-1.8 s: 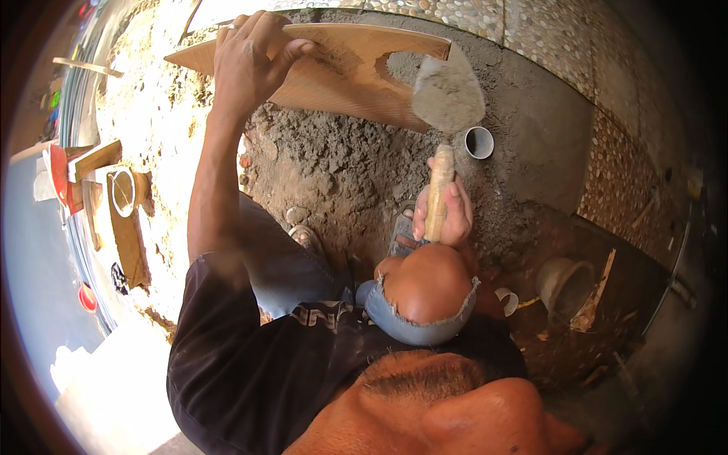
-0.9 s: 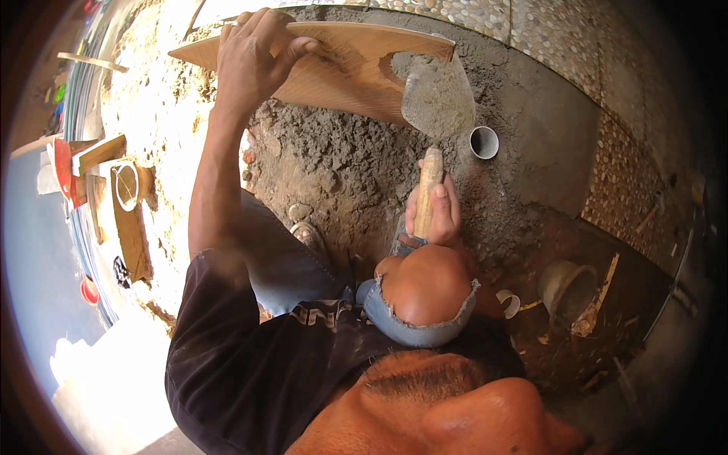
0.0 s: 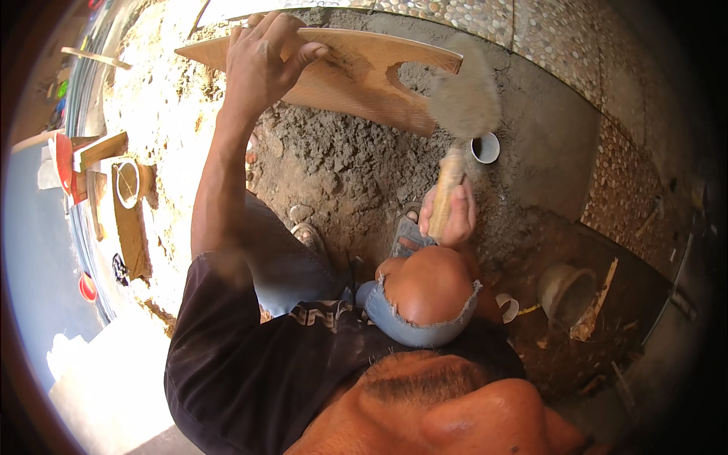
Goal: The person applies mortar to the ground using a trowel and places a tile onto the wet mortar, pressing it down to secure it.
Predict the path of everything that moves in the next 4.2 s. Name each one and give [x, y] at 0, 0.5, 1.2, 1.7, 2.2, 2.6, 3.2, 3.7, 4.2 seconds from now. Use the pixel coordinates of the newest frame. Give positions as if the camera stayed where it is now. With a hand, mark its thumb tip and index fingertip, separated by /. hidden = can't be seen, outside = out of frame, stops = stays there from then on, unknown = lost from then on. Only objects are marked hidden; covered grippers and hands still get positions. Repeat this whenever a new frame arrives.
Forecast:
steel trowel with wooden handle: [463, 116] [504, 129] [450, 115] [476, 115] [495, 119] [442, 122] [442, 103] [443, 103] [466, 106]
right hand: [466, 181]/[441, 160] [479, 186]/[461, 161] [464, 178]/[440, 157] [473, 184]/[452, 168] [475, 181]/[453, 164] [460, 183]/[439, 168] [456, 174]/[453, 150] stops

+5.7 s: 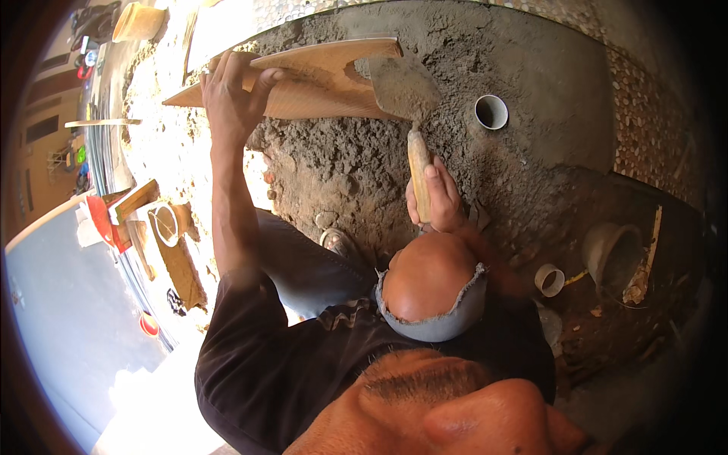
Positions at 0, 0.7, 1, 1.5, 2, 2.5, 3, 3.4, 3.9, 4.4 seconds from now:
steel trowel with wooden handle: [409, 102] [412, 100] [429, 92] [446, 95] [453, 92] [450, 87] [446, 71] [510, 121] hidden hidden
pebble-pattern tile with deep U-shaped notch: [298, 83] [299, 83] [297, 85] [298, 84] [300, 84] [302, 84] [312, 82] [315, 79] [308, 122] [308, 181]
left hand: [288, 72]/[253, 60] [289, 72]/[255, 60] [289, 72]/[254, 61] [291, 71]/[256, 57] [292, 70]/[256, 57] [293, 71]/[258, 58] [300, 68]/[265, 54] [305, 77]/[279, 55] [257, 108]/[221, 105] [251, 207]/[249, 183]
right hand: [446, 160]/[421, 152] [444, 156]/[423, 145] [449, 154]/[427, 139] [454, 152]/[436, 132] [447, 152]/[425, 136] [439, 154]/[417, 136] [441, 151]/[433, 126] [485, 186]/[495, 167] [492, 198]/[486, 196] [407, 137]/[395, 133]

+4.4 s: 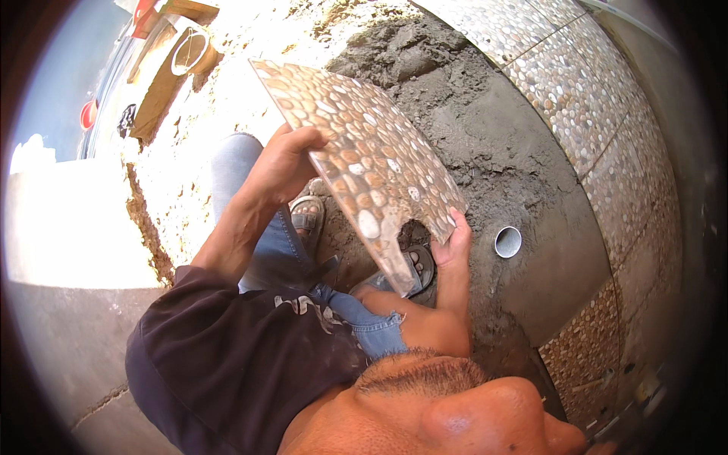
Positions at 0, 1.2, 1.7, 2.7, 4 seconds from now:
pebble-pattern tile with deep U-shaped notch: [364, 159] [363, 64] stops
pebble-pattern tile with shallow curved notch: hidden hidden outside [277, 424] outside
left hand: [323, 137]/[332, 112] [304, 106]/[308, 106] [330, 203]/[333, 194] [186, 306]/[192, 290] [362, 393]/[360, 378]
right hand: [455, 206]/[447, 192] [409, 251]/[409, 243] [356, 342]/[355, 335] [246, 429]/[247, 436] outside

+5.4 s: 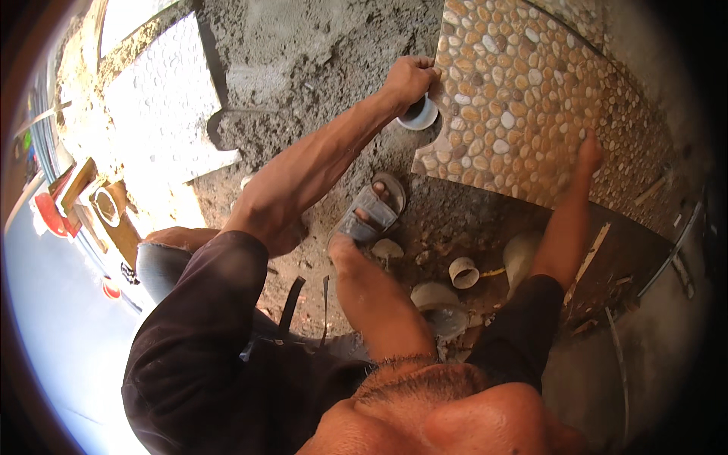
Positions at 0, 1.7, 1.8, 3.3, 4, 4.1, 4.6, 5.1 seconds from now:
steel trowel with wooden handle: [387, 250] [387, 250] [387, 250] [519, 242] [457, 188] [451, 188] [498, 249] [477, 223]
pebble-pattern tile with shallow curved notch: [514, 102] [504, 82] [503, 89] [507, 91] [501, 107] stops
left hand: [441, 74]/[442, 73] [445, 69]/[440, 57] [445, 71]/[438, 56] [469, 130]/[498, 110] [474, 128]/[503, 110] [475, 125]/[505, 107] [475, 121]/[505, 103] [439, 108]/[474, 92]
right hand: [587, 129]/[588, 138] [531, 126]/[548, 124] [531, 132]/[545, 129] [505, 240]/[518, 245] [430, 230]/[449, 219] [420, 234]/[439, 220] [481, 261]/[490, 259] [455, 239]/[470, 232]

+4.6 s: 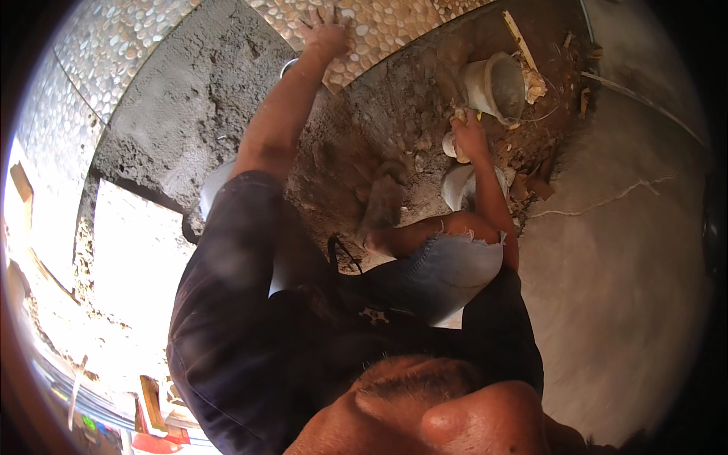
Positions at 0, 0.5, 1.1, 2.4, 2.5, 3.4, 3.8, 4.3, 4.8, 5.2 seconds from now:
steel trowel with wooden handle: [457, 105] [436, 109] [470, 93] [509, 41] [500, 43] [459, 71] [480, 54] [452, 92] [471, 86] [436, 111]
left hand: [351, 54]/[356, 23] [321, 69]/[330, 37] [318, 73]/[332, 43] [320, 82]/[330, 46] [320, 81]/[330, 45] [318, 78]/[333, 43] stops
right hand: [457, 125]/[463, 120] [426, 133]/[431, 120] [450, 104]/[452, 101] [512, 56]/[509, 47] [506, 60]/[502, 51] [436, 93]/[448, 85] [452, 65]/[464, 62] [431, 122]/[446, 103] [451, 106]/[460, 94] [422, 138]/[432, 118]

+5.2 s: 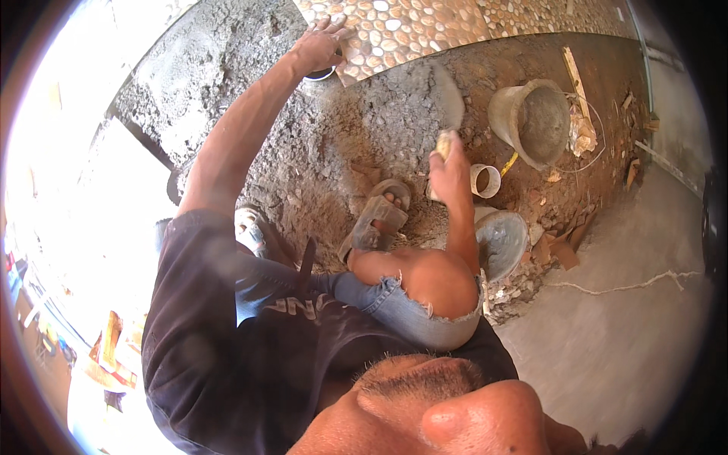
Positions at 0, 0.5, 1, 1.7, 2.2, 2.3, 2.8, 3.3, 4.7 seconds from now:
steel trowel with wooden handle: [449, 114] [466, 102] [431, 111] [402, 128] [399, 128] [391, 106] [446, 95] [401, 156] hidden
left hand: [341, 61]/[355, 29] [338, 69]/[351, 35] [331, 62]/[350, 33] [328, 58]/[350, 35] [327, 58]/[346, 36] [326, 58]/[345, 35] [322, 56]/[343, 36] [316, 55]/[335, 42] [375, 93]/[367, 101]
right hand: [435, 150]/[454, 130] [444, 141]/[466, 116] [417, 159]/[434, 132] [392, 173]/[412, 148] [423, 153]/[427, 143] [421, 129]/[427, 125] [467, 119]/[475, 121] [404, 196]/[410, 187] [444, 264]/[453, 261]

